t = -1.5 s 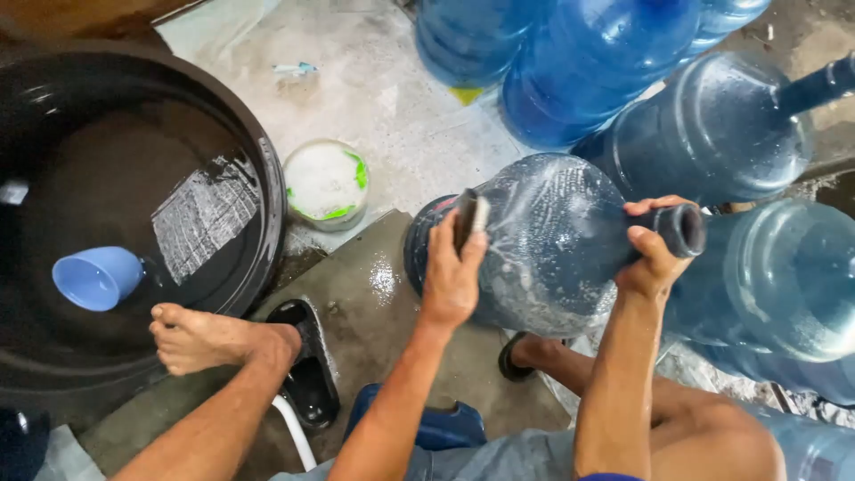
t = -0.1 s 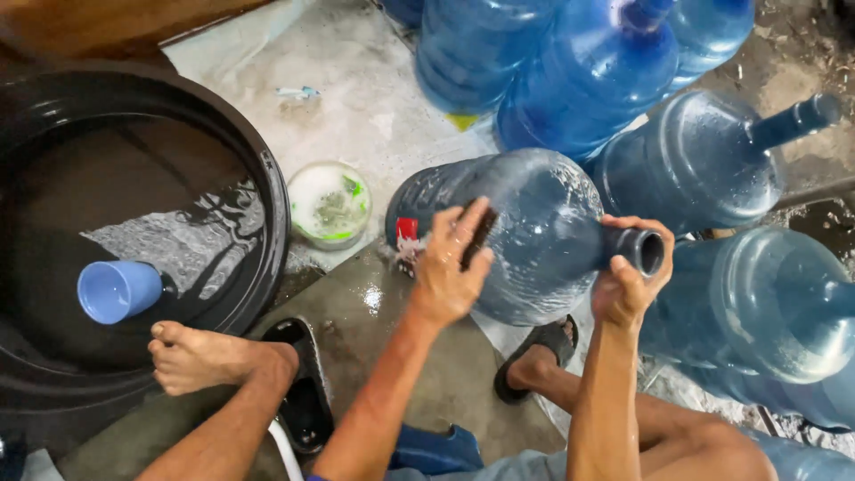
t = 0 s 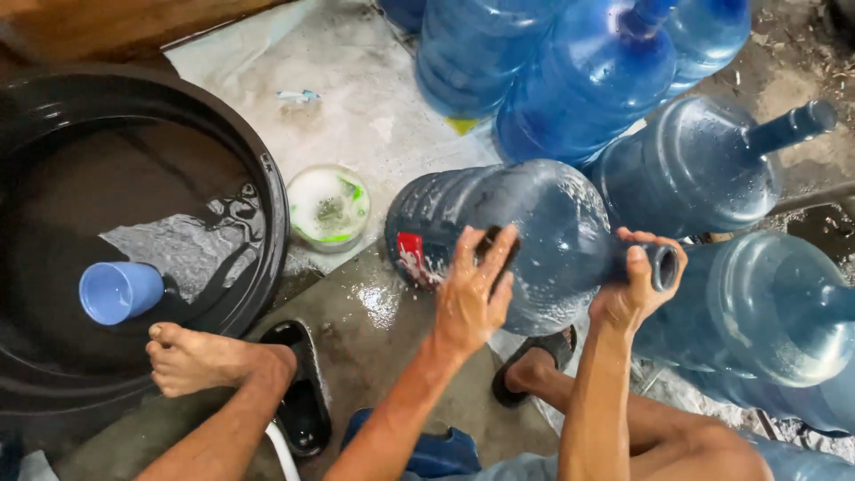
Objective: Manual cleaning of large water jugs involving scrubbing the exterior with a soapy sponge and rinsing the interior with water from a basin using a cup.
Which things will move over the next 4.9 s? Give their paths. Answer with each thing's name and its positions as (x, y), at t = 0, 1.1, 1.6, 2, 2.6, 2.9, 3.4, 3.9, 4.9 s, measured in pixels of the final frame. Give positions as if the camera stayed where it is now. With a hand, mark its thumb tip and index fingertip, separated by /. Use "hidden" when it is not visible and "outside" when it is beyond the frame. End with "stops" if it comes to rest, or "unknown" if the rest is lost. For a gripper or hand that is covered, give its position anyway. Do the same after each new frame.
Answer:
large blue water jug with red label: (514, 244) (538, 241) (523, 266) (528, 254) (526, 267) (531, 258) (527, 285) (528, 282) (529, 295)
dark scrubbing sponge: (496, 257) (507, 260) (532, 175) (516, 182) (495, 190) (468, 283) (407, 266) (404, 252) (505, 288)
left hand: (507, 274)/(512, 231) (528, 266)/(503, 225) (535, 199)/(543, 157) (537, 245)/(544, 199) (500, 203)/(500, 167) (488, 293)/(467, 259) (420, 272)/(390, 250) (411, 258)/(391, 234) (539, 299)/(487, 241)
right hand: (638, 252)/(660, 244) (656, 255)/(665, 241) (603, 271)/(612, 255) (637, 271)/(650, 253) (663, 291)/(668, 275) (680, 281)/(685, 267) (684, 308)/(689, 301) (685, 303)/(690, 295) (692, 337)/(698, 316)

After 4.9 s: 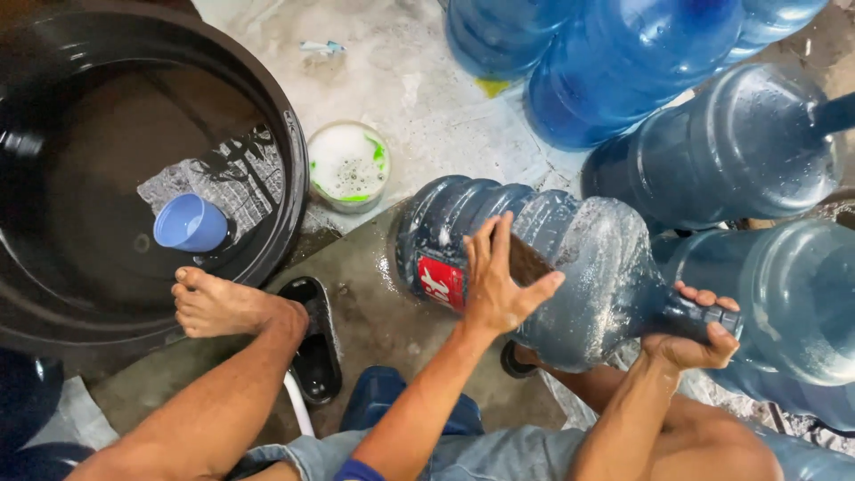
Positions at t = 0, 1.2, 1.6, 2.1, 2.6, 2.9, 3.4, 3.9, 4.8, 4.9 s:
large blue water jug with red label: (548, 271) (590, 242) (539, 245) (507, 246) (501, 230) (501, 226) (511, 221) (508, 201) (508, 183) (502, 177)
dark scrubbing sponge: (525, 262) (456, 117) (363, 163) (353, 185) (356, 186) (357, 184) (352, 176) (358, 148) (482, 126) (539, 232)
left hand: (559, 276)/(510, 213) (509, 111)/(403, 61) (388, 161)/(345, 147) (369, 204)/(349, 152) (371, 203)/(350, 157) (375, 201)/(353, 159) (369, 180)/(335, 158) (365, 123)/(366, 122) (520, 140)/(489, 107) (567, 260)/(562, 210)
right hand: (716, 327)/(725, 307) (685, 222)/(706, 230) (684, 273)/(695, 263) (658, 266)/(681, 267) (657, 227)/(679, 227) (661, 227)/(680, 225) (662, 228)/(674, 228) (648, 164)/(672, 164) (584, 85)/(611, 83) (582, 84)/(611, 81)

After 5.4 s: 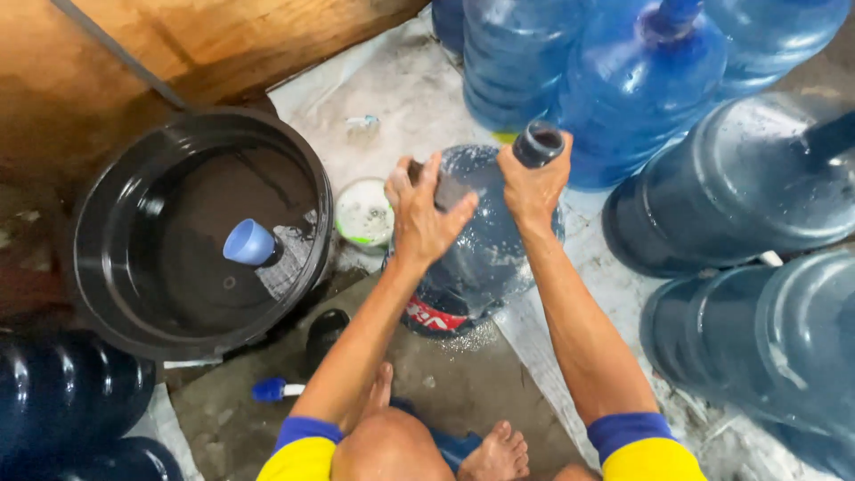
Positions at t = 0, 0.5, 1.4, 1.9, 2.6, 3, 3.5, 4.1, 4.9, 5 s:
large blue water jug with red label: (474, 234) (483, 235) (458, 219) (462, 230) (485, 268) (496, 281) (527, 302) (536, 307) (539, 300) (530, 304)
dark scrubbing sponge: (441, 187) (452, 278) (437, 243) (415, 207) (456, 310) (447, 263) (426, 283) (427, 291) (402, 257) (443, 290)
left hand: (474, 199)/(436, 156) (478, 310)/(441, 231) (449, 260)/(445, 195) (427, 222)/(408, 172) (472, 336)/(468, 274) (449, 278)/(446, 217) (426, 286)/(421, 243) (436, 314)/(399, 267) (410, 249)/(394, 242) (463, 299)/(433, 250)
right hand: (508, 148)/(537, 137) (465, 203)/(502, 181) (457, 185)/(479, 167) (461, 197)/(479, 178) (545, 274)/(575, 275) (589, 303)/(618, 287) (661, 326)/(689, 320) (679, 346)/(691, 343) (676, 346)/(689, 347) (671, 344)/(679, 348)

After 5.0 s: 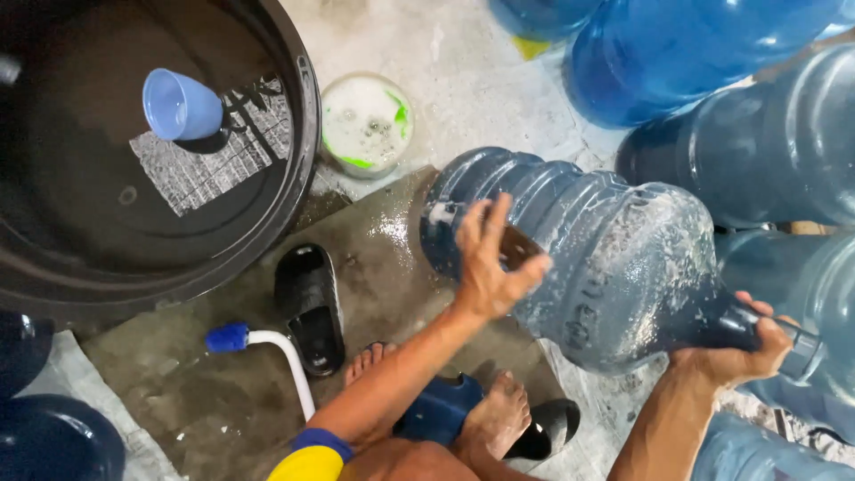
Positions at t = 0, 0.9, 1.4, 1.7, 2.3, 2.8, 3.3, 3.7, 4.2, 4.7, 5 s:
large blue water jug with red label: (581, 261) (569, 292) (561, 295) (547, 282) (580, 245) (580, 251) (576, 240) (576, 242) (576, 250) (568, 272) (575, 274)
dark scrubbing sponge: (516, 249) (427, 193) (439, 179) (447, 171) (488, 178) (520, 184) (460, 264) (445, 264) (442, 203) (440, 132) (514, 169)
left hand: (544, 263)/(503, 194) (423, 183)/(425, 180) (399, 109)/(368, 122) (443, 150)/(452, 151) (528, 230)/(479, 177) (551, 204)/(508, 137) (483, 285)/(443, 220) (464, 294)/(432, 224) (390, 127)/(354, 112) (449, 150)/(446, 116) (519, 184)/(513, 179)
right hand: (766, 325)/(766, 327) (768, 364)/(781, 346) (719, 347)/(711, 359) (672, 315)/(709, 353) (547, 213)/(557, 186) (552, 206)/(561, 179) (561, 182)/(563, 164) (561, 185)/(565, 166) (542, 224)/(554, 195) (520, 251)/(548, 221) (526, 267)/(546, 230)

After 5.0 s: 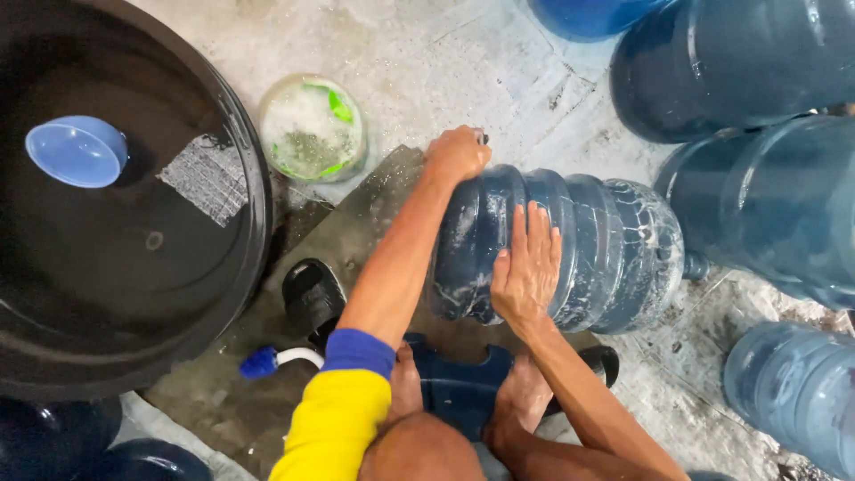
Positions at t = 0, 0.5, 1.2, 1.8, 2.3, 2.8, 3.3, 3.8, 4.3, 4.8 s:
large blue water jug with red label: (558, 250) (564, 244) (545, 249) (552, 232) (559, 222) (563, 222) (553, 234) (555, 231) (561, 228) (562, 225)
dark scrubbing sponge: (480, 138) (468, 144) (454, 152) (421, 249) (443, 234) (468, 161) (459, 130) (446, 240) (452, 255) (442, 260)
left hand: (488, 154)/(483, 148) (478, 240)/(482, 186) (454, 161)/(458, 143) (420, 249)/(416, 226) (464, 245)/(461, 214) (488, 174)/(479, 126) (482, 147)/(467, 104) (464, 256)/(457, 205) (469, 269)/(471, 236) (464, 269)/(461, 244)
right hand: (505, 253)/(518, 209) (503, 251)/(516, 210) (500, 265)/(511, 225) (513, 200)/(520, 166) (521, 166)/(524, 139) (519, 165)/(519, 136) (514, 203)/(518, 168) (523, 188)/(525, 154) (522, 178)/(520, 148) (522, 169)/(523, 141)

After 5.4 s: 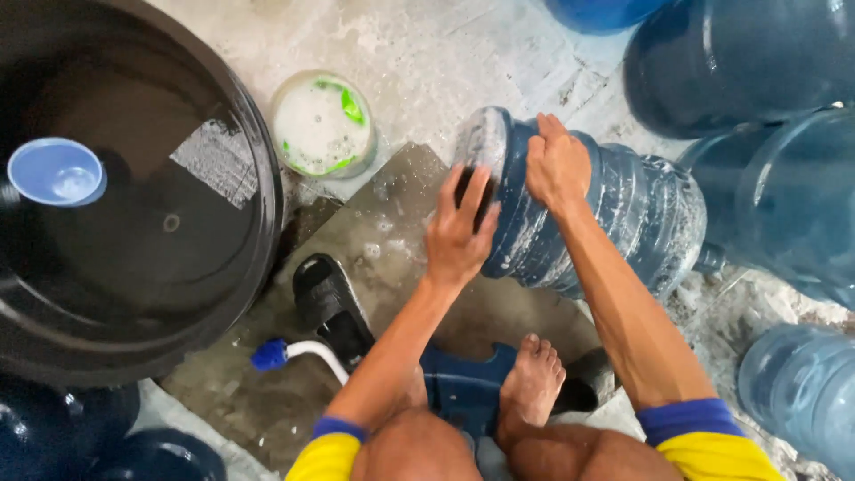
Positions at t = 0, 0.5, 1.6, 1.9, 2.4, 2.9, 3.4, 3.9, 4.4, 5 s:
large blue water jug with red label: (581, 211) (580, 205) (554, 253) (540, 249) (545, 223) (564, 232) (559, 228) (557, 215) (555, 210) (568, 217)
dark scrubbing sponge: (473, 195) (448, 261) (455, 257) (429, 277) (439, 279) (519, 129) (521, 126) (522, 123) (533, 145) (579, 219)
left hand: (494, 208)/(485, 175) (469, 270)/(460, 247) (486, 269)/(464, 223) (448, 278)/(418, 243) (459, 281)/(451, 256) (521, 151)/(519, 115) (531, 234)/(541, 181) (533, 148)/(536, 96) (547, 167)/(543, 112) (578, 250)/(596, 199)
right hand: (539, 138)/(539, 116) (540, 130)/(535, 115) (699, 287)/(693, 293) (703, 269)/(686, 259) (633, 225)/(692, 196) (571, 219)/(573, 189) (570, 209)/(573, 181) (591, 198)/(583, 171) (594, 187)/(585, 159) (605, 212)/(617, 172)

